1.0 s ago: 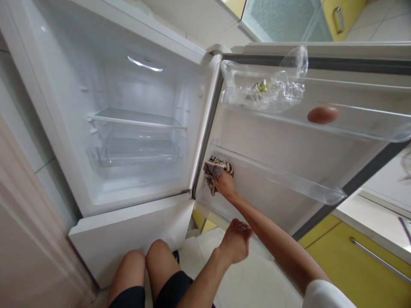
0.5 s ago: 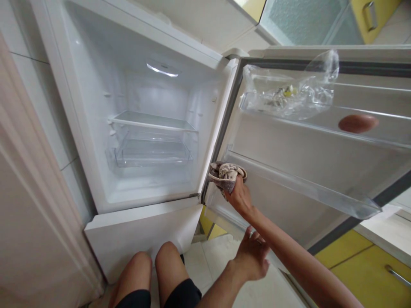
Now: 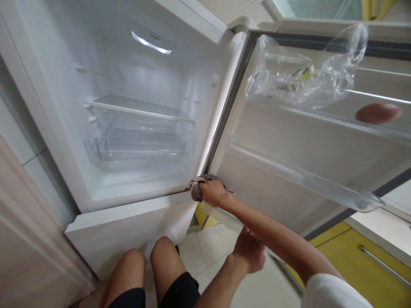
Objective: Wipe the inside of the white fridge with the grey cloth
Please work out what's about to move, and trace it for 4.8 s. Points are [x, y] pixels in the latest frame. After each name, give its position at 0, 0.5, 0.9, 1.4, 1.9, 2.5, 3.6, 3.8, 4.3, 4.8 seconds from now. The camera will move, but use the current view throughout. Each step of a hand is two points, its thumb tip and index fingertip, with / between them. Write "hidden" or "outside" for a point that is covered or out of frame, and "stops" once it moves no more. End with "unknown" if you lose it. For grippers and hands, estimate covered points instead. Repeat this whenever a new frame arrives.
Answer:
grey patterned cloth: [204, 187] [214, 191] [224, 206] [219, 204] [267, 235] [284, 202] [246, 214] [261, 221] [297, 230] [336, 271]
white fridge door: [302, 141] [302, 141] [302, 141] [299, 141] [297, 144] [302, 145] [298, 141] [297, 142] [292, 140] [284, 138]
left hand: [268, 253]/[274, 233] [270, 267]/[272, 237] [237, 235]/[247, 233] [210, 209]/[218, 203] [212, 211]/[217, 203] [216, 211]/[222, 207] [218, 213]/[225, 205] [218, 214]/[225, 205] [218, 215]/[224, 204] [221, 213]/[222, 203]
right hand: [203, 191]/[202, 191] [221, 198]/[218, 192] [230, 214]/[226, 208] [221, 212]/[219, 209] [270, 243]/[268, 243] [295, 216]/[291, 213] [251, 223]/[247, 221] [268, 230]/[263, 229] [306, 234]/[296, 230] [352, 280]/[353, 282]

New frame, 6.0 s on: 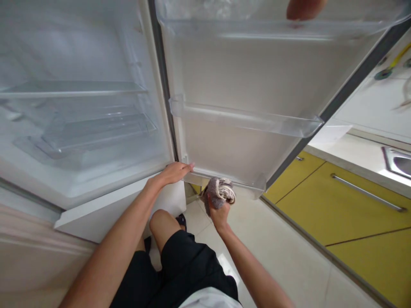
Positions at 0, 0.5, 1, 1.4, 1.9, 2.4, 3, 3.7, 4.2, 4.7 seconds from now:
grey patterned cloth: [219, 193] [180, 189] [168, 174] [176, 201] [214, 203] [259, 213] [252, 200] [200, 188] [263, 166] [246, 152]
white fridge door: [254, 94] [250, 96] [246, 99] [248, 97] [252, 97] [245, 92] [253, 94] [254, 92] [260, 84] [264, 101]
left hand: [194, 165]/[191, 175] [199, 167]/[182, 177] [197, 170]/[183, 181] [194, 168]/[183, 184] [195, 170]/[186, 182] [192, 174]/[191, 174] [184, 182]/[191, 169] [166, 168]/[167, 161] [193, 188]/[203, 175] [203, 190]/[210, 177]
right hand: [210, 196]/[210, 192] [173, 195]/[173, 193] [168, 180]/[166, 180] [178, 191]/[181, 188] [219, 197]/[219, 196] [261, 212]/[263, 209] [246, 203]/[247, 199] [192, 194]/[191, 189] [252, 174]/[260, 171] [223, 148]/[230, 142]

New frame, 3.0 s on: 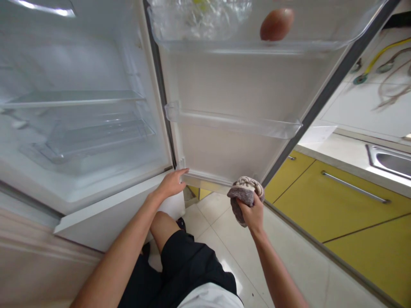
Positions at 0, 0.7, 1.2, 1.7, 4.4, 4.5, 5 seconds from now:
grey patterned cloth: [245, 196] [197, 187] [253, 163] [238, 151] hidden [281, 163] [274, 176]
white fridge door: [241, 98] [242, 97] [245, 90] [249, 104] [239, 103] [239, 104] [239, 96]
left hand: [181, 182]/[188, 170] [164, 169]/[164, 163] [190, 188]/[199, 174] [199, 190]/[206, 177] [195, 202]/[201, 177] [194, 202]/[201, 176] [197, 200]/[203, 175]
right hand: [240, 199]/[241, 196] [189, 194]/[188, 188] [243, 171]/[251, 168] [216, 148]/[224, 143] unknown

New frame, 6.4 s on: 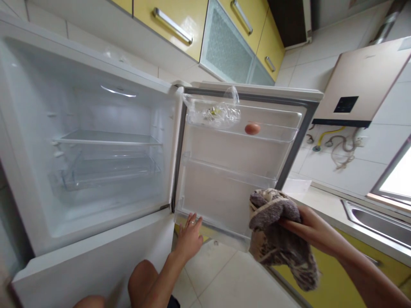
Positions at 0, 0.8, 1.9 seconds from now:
grey patterned cloth: [283, 233] [209, 225] [199, 238]
left hand: [198, 237]/[201, 218] [205, 229]/[198, 210] [191, 229]/[197, 222]
right hand: [277, 220]/[276, 219] [206, 244]/[214, 239] [204, 232]/[205, 230]

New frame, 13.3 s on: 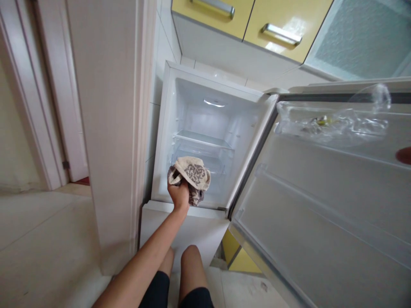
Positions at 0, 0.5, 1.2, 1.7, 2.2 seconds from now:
grey patterned cloth: [190, 178] [191, 183] [192, 191] [187, 200] [170, 198]

